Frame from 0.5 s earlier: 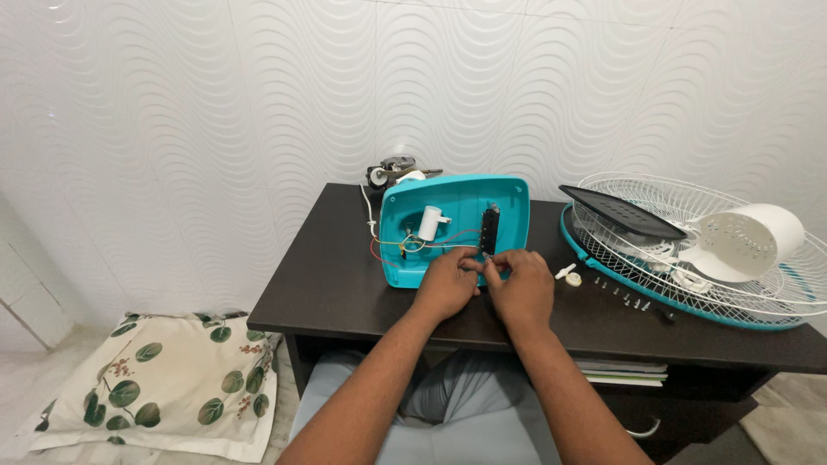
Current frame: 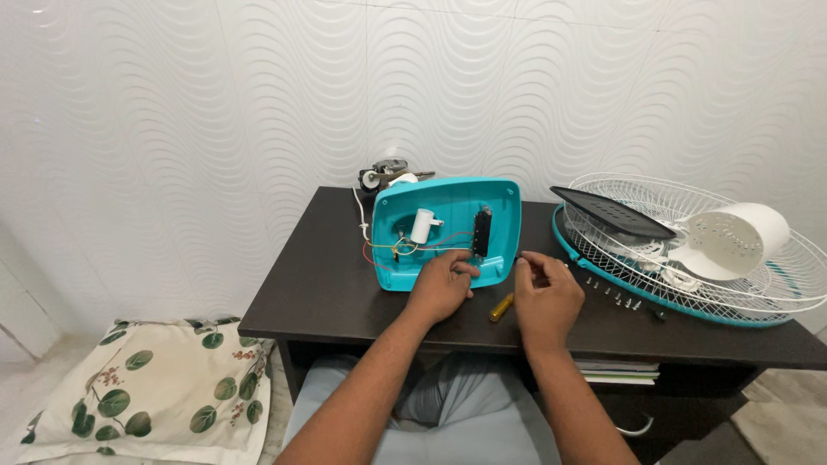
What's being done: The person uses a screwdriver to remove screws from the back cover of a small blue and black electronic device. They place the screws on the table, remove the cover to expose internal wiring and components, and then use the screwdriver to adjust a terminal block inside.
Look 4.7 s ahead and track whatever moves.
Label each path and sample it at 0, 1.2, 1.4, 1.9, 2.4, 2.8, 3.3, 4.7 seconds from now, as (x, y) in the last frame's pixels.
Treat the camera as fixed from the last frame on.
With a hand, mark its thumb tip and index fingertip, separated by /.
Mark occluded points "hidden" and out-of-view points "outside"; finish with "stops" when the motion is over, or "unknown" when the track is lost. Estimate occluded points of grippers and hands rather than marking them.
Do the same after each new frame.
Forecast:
small silver screw: (521, 257) (630, 316) (630, 319) (633, 319) hidden hidden hidden (632, 307)
right hand: (522, 260)/(526, 255) (632, 323)/(639, 315) (641, 326)/(648, 315) (612, 333)/(628, 324) (603, 327)/(626, 322) (604, 323)/(626, 324) (600, 320)/(626, 317) (485, 317)/(505, 310)

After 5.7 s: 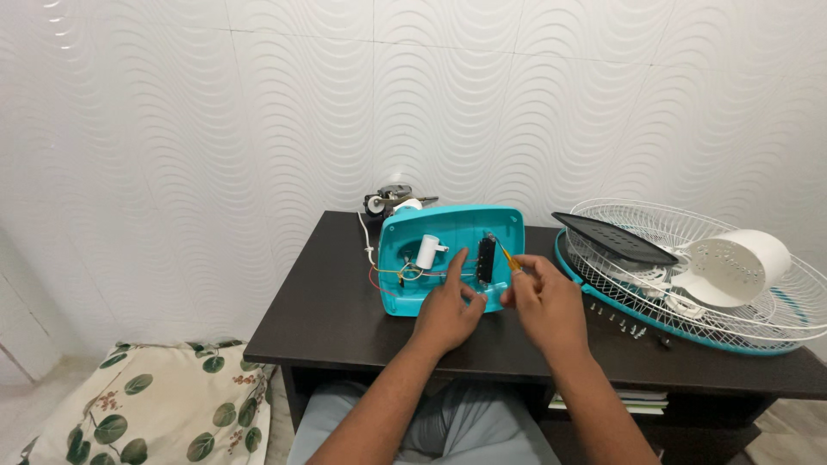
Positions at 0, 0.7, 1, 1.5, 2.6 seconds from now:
left hand: (485, 301)/(460, 248) (484, 303)/(478, 279) (482, 302)/(471, 265) (487, 305)/(472, 262) (476, 282)/(471, 275)

